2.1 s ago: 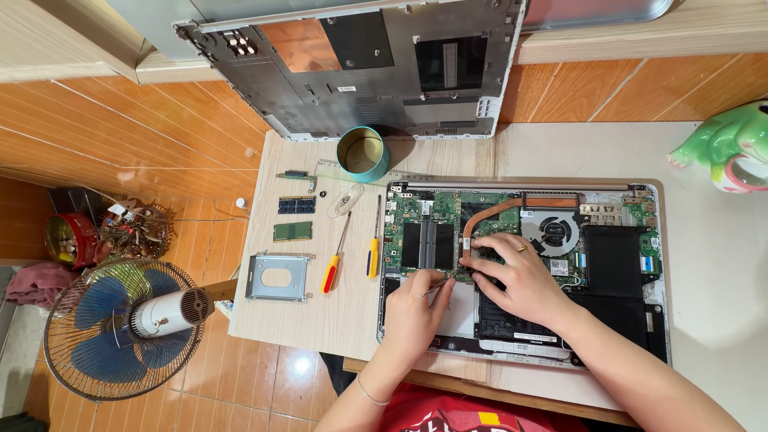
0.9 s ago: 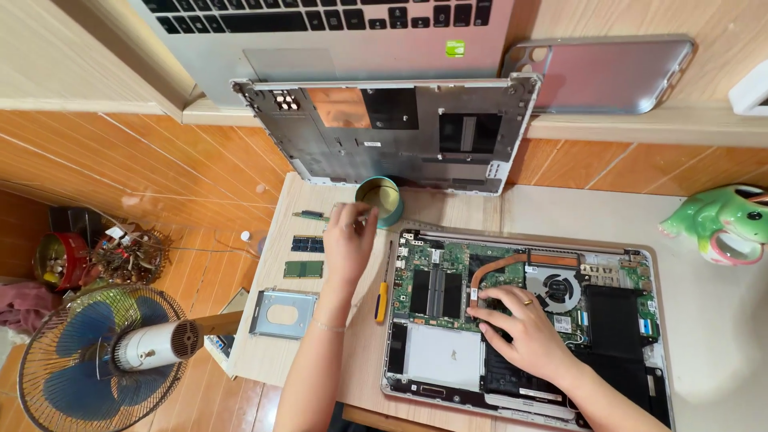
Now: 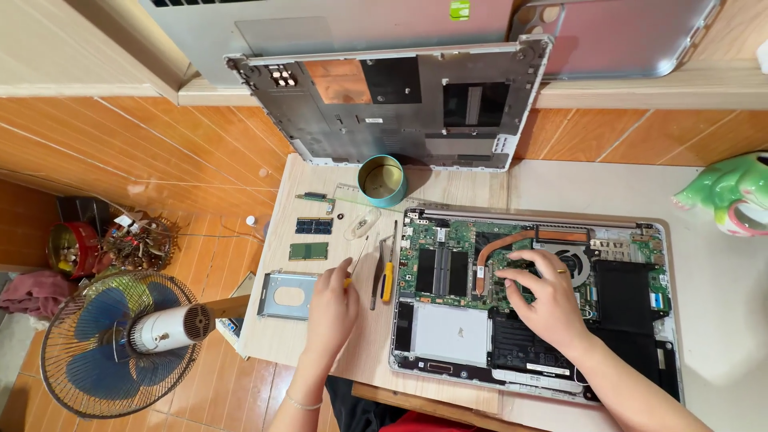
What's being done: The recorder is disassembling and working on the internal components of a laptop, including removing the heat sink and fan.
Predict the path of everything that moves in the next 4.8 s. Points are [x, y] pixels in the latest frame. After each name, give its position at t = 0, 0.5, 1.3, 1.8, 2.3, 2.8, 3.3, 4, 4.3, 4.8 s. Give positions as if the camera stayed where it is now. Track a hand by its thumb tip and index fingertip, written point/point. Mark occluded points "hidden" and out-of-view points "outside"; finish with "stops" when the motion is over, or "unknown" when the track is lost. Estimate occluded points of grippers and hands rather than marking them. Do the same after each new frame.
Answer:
yellow and red screwdriver: [352, 275] [464, 262] hidden hidden hidden hidden hidden hidden hidden hidden
left hand: [351, 287]/[350, 257] [465, 275]/[456, 262] [498, 274]/[502, 267] [516, 270]/[517, 264] [513, 264]/[517, 255] [521, 265]/[530, 253] [507, 256]/[511, 248] [508, 255]/[510, 242] [512, 261]/[522, 246] [515, 246]/[503, 245]

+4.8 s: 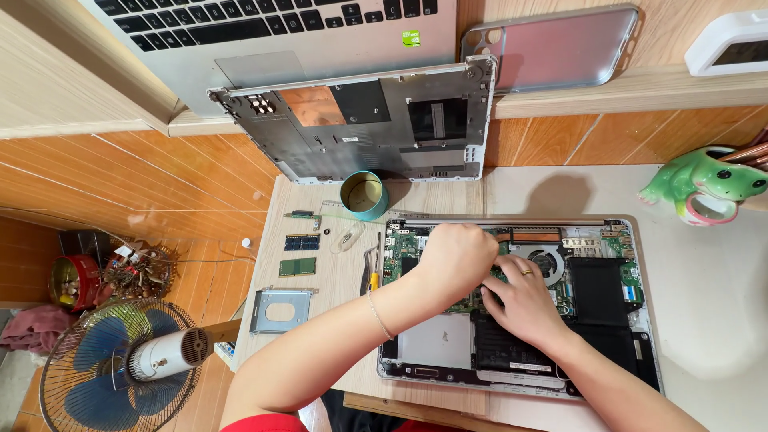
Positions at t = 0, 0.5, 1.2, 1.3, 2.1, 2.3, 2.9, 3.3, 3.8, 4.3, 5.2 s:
metal tweezers: [365, 274] [365, 274] [365, 274] [365, 274] [365, 274] [365, 274] [410, 303] [443, 324] [463, 326] [439, 273] [417, 248]
left hand: [486, 253]/[476, 253] [474, 258]/[471, 254] [472, 259]/[468, 256] [462, 273]/[455, 261] [333, 306]/[328, 300] [338, 300]/[330, 291] [357, 261]/[349, 260] [451, 334]/[446, 301] [463, 352]/[467, 315] [456, 273]/[453, 263] [445, 250]/[443, 246]
right hand: [485, 292]/[484, 276] [486, 292]/[482, 273] [485, 292]/[481, 274] [485, 292]/[478, 272] [482, 293]/[474, 274] [482, 294]/[473, 275] [487, 294]/[476, 287] [470, 341]/[468, 309] [472, 332]/[485, 319] [498, 280]/[501, 266] [496, 284]/[497, 271]

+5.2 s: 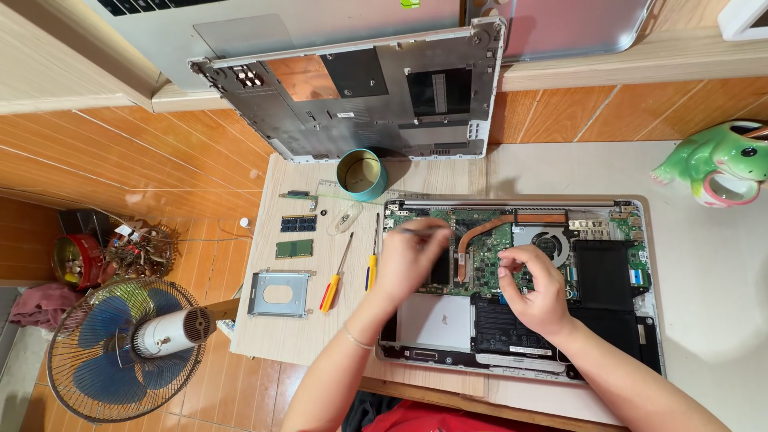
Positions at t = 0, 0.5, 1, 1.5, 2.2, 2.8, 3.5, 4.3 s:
yellow and red screwdriver: [336, 277] [336, 277] [336, 277] [345, 256] hidden hidden hidden hidden
metal tweezers: [416, 233] [333, 190] [353, 267] [360, 269] stops
left hand: [447, 233]/[446, 229] [349, 179]/[344, 178] [354, 271]/[357, 258] [343, 283]/[343, 260] [416, 304]/[425, 289] [442, 304]/[441, 299] [467, 310]/[462, 301] [494, 296]/[503, 281]
right hand: [501, 268]/[502, 255] [500, 272]/[499, 264] [494, 273]/[492, 271] [494, 274]/[494, 270] [479, 286]/[479, 273] [479, 287]/[479, 274] [485, 285]/[486, 271] [490, 281]/[491, 267]

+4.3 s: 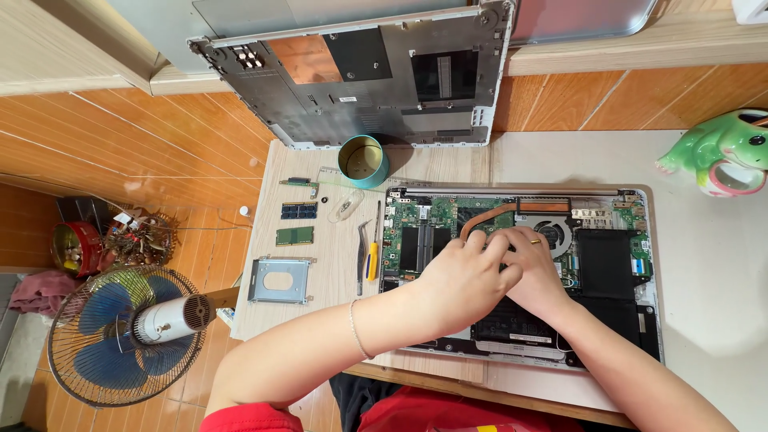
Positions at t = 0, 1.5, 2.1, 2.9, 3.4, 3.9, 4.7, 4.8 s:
yellow and red screwdriver: hidden hidden hidden hidden hidden [296, 278] [312, 253] [312, 253]
metal tweezers: [361, 257] [361, 257] [361, 257] [361, 257] [361, 257] [361, 257] [361, 257] [353, 240]
left hand: [493, 283]/[503, 268] [475, 271]/[481, 237] [478, 281]/[489, 268] [460, 267]/[458, 264] [331, 256]/[324, 243] [335, 270]/[326, 269] [363, 249]/[356, 251] [364, 241]/[352, 246]
right hand: [489, 270]/[490, 256] [486, 271]/[487, 249] [485, 274]/[483, 257] [476, 282]/[477, 266] [474, 282]/[477, 274] [473, 281]/[477, 269] [474, 274]/[477, 265] [474, 272]/[477, 265]

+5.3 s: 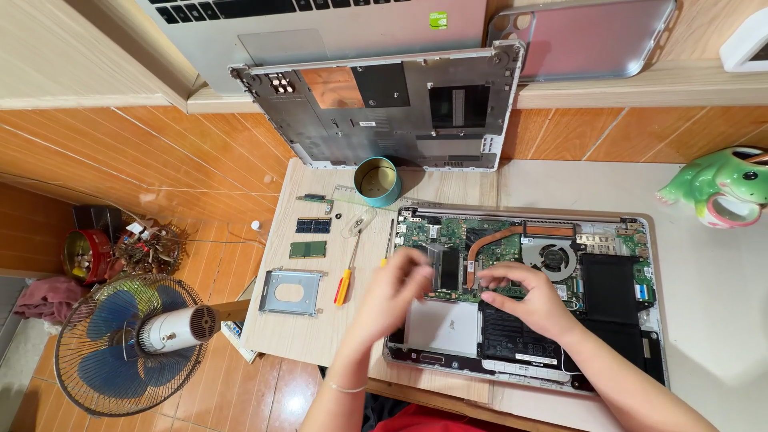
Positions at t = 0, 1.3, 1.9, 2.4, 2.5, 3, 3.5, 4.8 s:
metal tweezers: [410, 271] [458, 294] [454, 295] [406, 260] [369, 235] [349, 208] [365, 269] [369, 265]
left hand: [427, 271]/[425, 260] [467, 300]/[465, 290] [467, 300]/[466, 292] [420, 262]/[422, 254] [386, 228]/[387, 221] [363, 204]/[360, 195] [360, 284]/[373, 262] [402, 355]/[420, 327]
right hand: [486, 295]/[483, 277] [498, 279]/[494, 266] [498, 279]/[493, 269] [501, 276]/[495, 268] [501, 275]/[496, 268] [500, 277]/[494, 270] [499, 274]/[493, 268] [617, 326]/[651, 309]

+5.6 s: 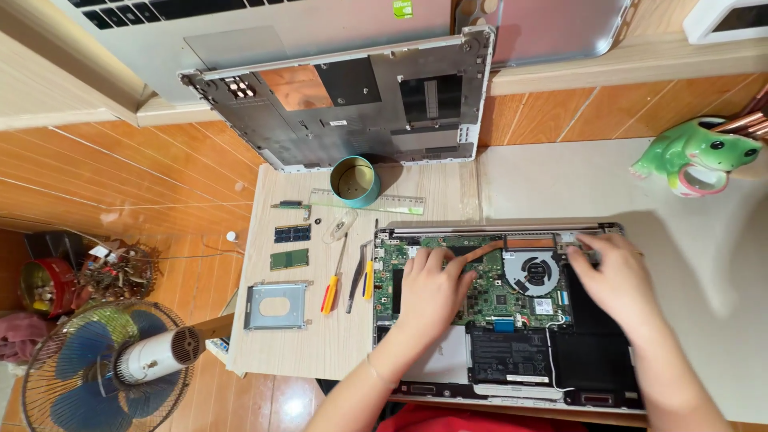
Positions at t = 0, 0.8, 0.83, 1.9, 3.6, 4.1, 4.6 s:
copper heat sink with heat pipe: [490, 246] [498, 249] [499, 249] [506, 234] hidden [750, 218] [750, 218]
left hand: [470, 276]/[462, 262] [470, 262]/[466, 260] [471, 262]/[466, 260] [454, 246]/[464, 242] [426, 266]/[436, 261] [398, 308]/[390, 284] [407, 316]/[396, 288]
right hand: [571, 253]/[579, 236] [550, 246]/[547, 239] [554, 245]/[553, 236] [586, 234]/[580, 228] unknown

